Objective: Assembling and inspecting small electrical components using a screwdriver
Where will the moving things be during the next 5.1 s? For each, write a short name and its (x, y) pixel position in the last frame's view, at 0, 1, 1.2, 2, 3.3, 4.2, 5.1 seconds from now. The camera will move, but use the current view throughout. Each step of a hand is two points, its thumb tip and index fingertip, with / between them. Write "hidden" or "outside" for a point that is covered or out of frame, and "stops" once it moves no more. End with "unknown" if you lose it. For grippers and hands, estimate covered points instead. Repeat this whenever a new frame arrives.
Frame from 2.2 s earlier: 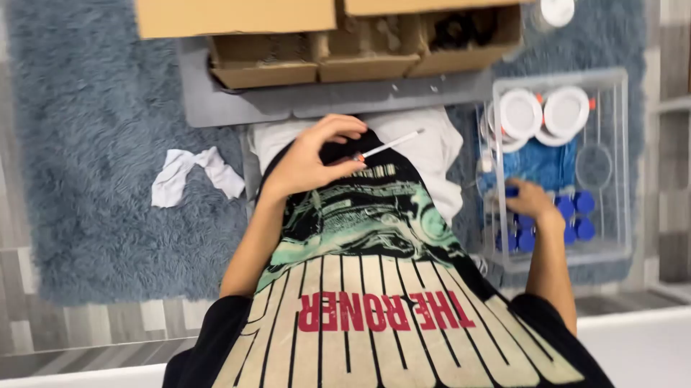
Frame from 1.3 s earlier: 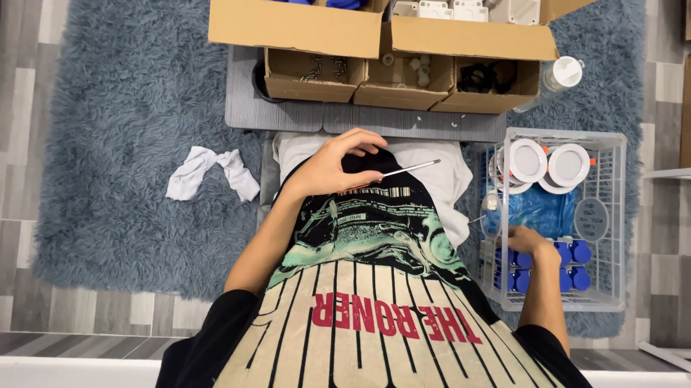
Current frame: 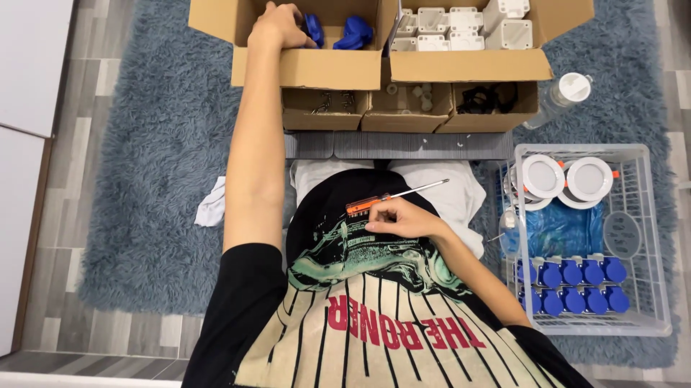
blue socket cover with black back: (297, 24) (311, 11) (325, 32) (359, 151) (370, 149) stops
black rubber gasket ring: hidden hidden hidden hidden (472, 103) (398, 148) (394, 153)
left hand: (312, 51)/(298, 20) (317, 3)/outside (332, 44)/(324, 18) (360, 158)/(369, 144) (369, 164)/(378, 155) (384, 157)/(385, 139) (428, 311)/(459, 309)
right hand: (370, 229)/(377, 232) (422, 323)/(414, 321) (411, 326)/(409, 326) (472, 105)/(471, 110) (483, 101)/(479, 93) (413, 153)/(415, 146) (412, 161)/(415, 151)

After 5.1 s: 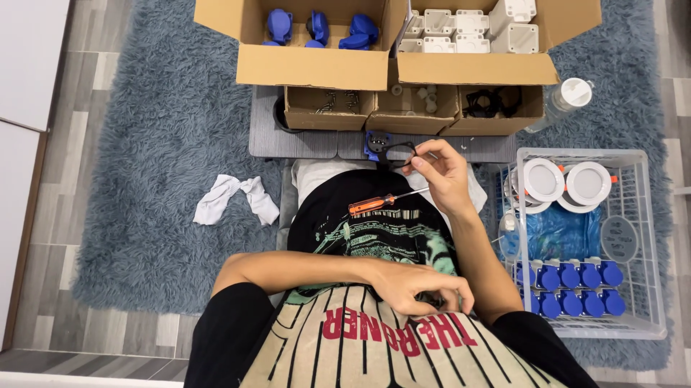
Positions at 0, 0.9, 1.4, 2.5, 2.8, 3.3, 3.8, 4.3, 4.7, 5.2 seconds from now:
black rubber gasket ring: (398, 155) (399, 150) (401, 145) (408, 149) (402, 150) (399, 155) (395, 158) (389, 146) (385, 143) (380, 144)
left hand: (432, 313)/(463, 310) (434, 347)/(464, 348) (449, 363)/(506, 367) (390, 165)/(376, 126) (382, 156)/(379, 138) (389, 161)/(396, 156) (383, 156)/(387, 154) (378, 152)/(381, 153) (376, 145)/(379, 145) (370, 142)/(374, 143)
right hand: (416, 164)/(420, 154) (416, 161)/(419, 150) (415, 157)/(418, 147) (425, 162)/(433, 142) (414, 162)/(422, 148) (404, 157)/(404, 148) (403, 157)/(403, 152) (402, 151)/(399, 149) (394, 145)/(393, 145) (390, 146)/(388, 146)

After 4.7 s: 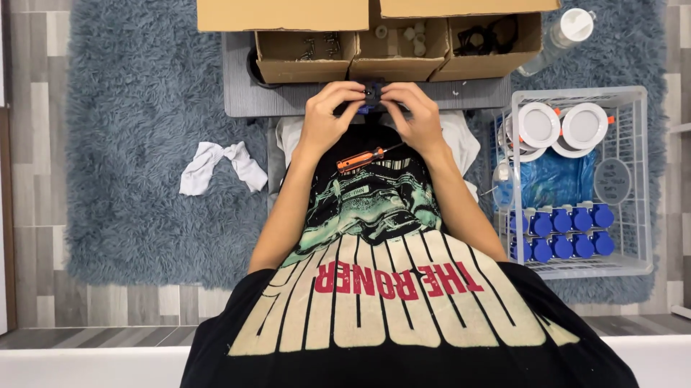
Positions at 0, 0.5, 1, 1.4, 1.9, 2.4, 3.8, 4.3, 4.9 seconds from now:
black rubber gasket ring: (373, 96) (367, 97) (369, 99) (369, 99) (369, 100) (367, 101) (364, 107) stops
left hand: (362, 99)/(366, 98) (356, 96)/(361, 97) (361, 103)/(364, 103) (361, 104)/(363, 105) (366, 111)/(361, 103) (364, 110)/(358, 108) (370, 124)/(350, 97) stops
right hand: (383, 98)/(381, 98) (378, 99)/(376, 99) (380, 98)/(377, 98) (380, 100)/(378, 101) (381, 101)/(378, 101) (379, 104)/(378, 105) (379, 108)/(377, 108) (380, 109)/(378, 109) (380, 114)/(378, 113)

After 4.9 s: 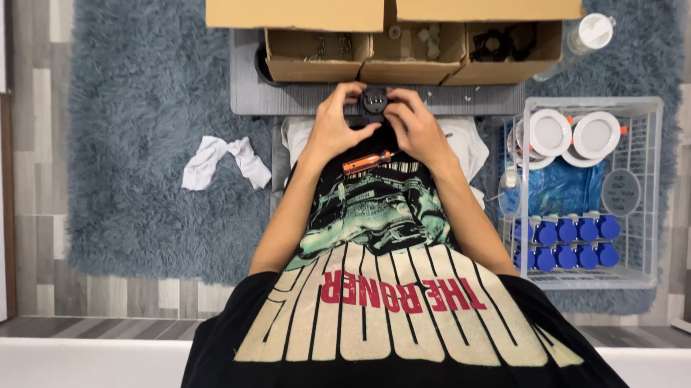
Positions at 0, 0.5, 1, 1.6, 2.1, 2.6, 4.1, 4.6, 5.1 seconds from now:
blue socket cover with black back: (374, 103) (372, 102) (379, 108) (374, 116) (368, 122) (366, 117) stops
black rubber gasket ring: (374, 108) (372, 106) (379, 112) (374, 121) (368, 128) (366, 123) hidden hidden hidden
white plastic socket housing: outside outside outside outside outside outside (391, 107) stops
left hand: (376, 127)/(360, 93) (373, 123)/(359, 87) (373, 127)/(365, 97) (382, 139)/(370, 94) (379, 147)/(352, 114) (376, 142)/(348, 107) (385, 147)/(359, 91) (388, 133)/(359, 89) (368, 122)/(359, 88)
right hand: (388, 113)/(387, 113) (388, 113)/(387, 108) (396, 100)/(394, 94) (412, 66)/(414, 60) outside outside (377, 128)/(391, 89) (377, 118)/(390, 94) (371, 125)/(385, 99)

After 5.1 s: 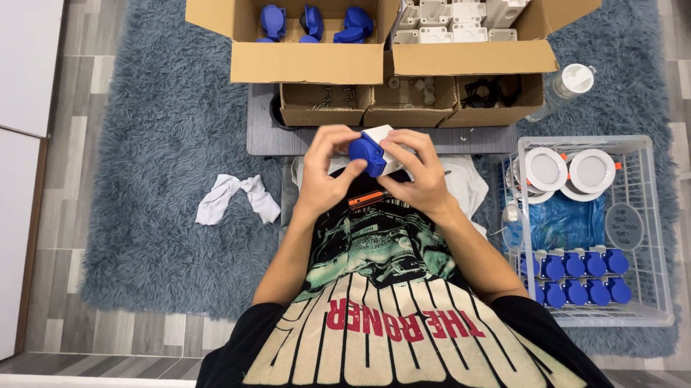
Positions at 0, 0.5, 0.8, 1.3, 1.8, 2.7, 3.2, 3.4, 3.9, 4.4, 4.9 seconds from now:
blue socket cover with black back: (366, 155) (339, 163) (335, 161) (332, 156) (334, 153) (346, 156) (360, 162) (369, 167) (393, 184) (375, 164) (376, 142)
white plastic socket housing: (384, 144) (356, 150) (353, 147) (350, 144) (352, 141) (359, 145) (368, 147) (372, 148) (392, 164) (375, 148) (370, 152)
small white threaded plug: hidden hidden hidden hidden (404, 112) (378, 154) (386, 157) (393, 156) hidden hidden hidden
left hand: (368, 161)/(359, 132) (343, 161)/(346, 127) (342, 154)/(346, 127) (336, 147)/(341, 126) (337, 142)/(341, 123) (355, 148)/(355, 127) (369, 155)/(366, 133) (384, 170)/(373, 136) (409, 190)/(401, 152) (391, 165)/(382, 138) (393, 163)/(375, 127)
right hand: (371, 163)/(382, 141) (380, 143)/(383, 106) (387, 93)/(397, 102) (382, 92)/(405, 109) (401, 119)/(398, 101) (380, 161)/(377, 152) (385, 161)/(387, 156) (393, 161)/(395, 152) (410, 143)/(388, 161) (397, 153)/(389, 168) (399, 175)/(399, 174)

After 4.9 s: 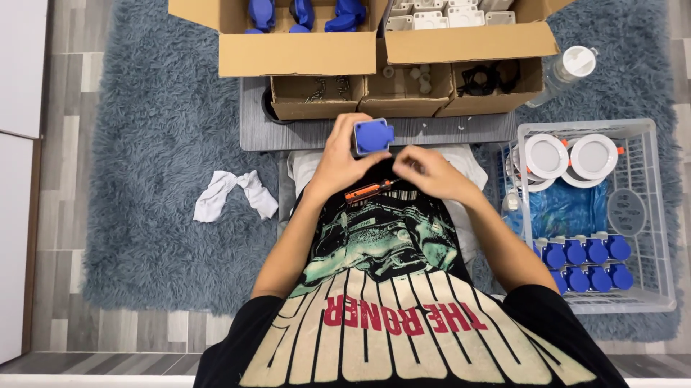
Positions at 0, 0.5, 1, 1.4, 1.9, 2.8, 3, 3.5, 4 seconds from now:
blue socket cover with black back: (374, 136) (380, 122) stops
left hand: (391, 157)/(372, 121) (388, 143)/(362, 112) (487, 308)/(494, 318) (492, 309)/(497, 327) (511, 326)/(515, 347) (521, 323)/(527, 335) (536, 326)/(537, 328) (514, 316)/(524, 329) (528, 364)/(512, 355)
right hand: (398, 169)/(398, 168) (384, 197)/(384, 184) (378, 195)/(379, 185) (378, 194)/(379, 183) (379, 194)/(378, 184) (371, 200)/(369, 186) stops

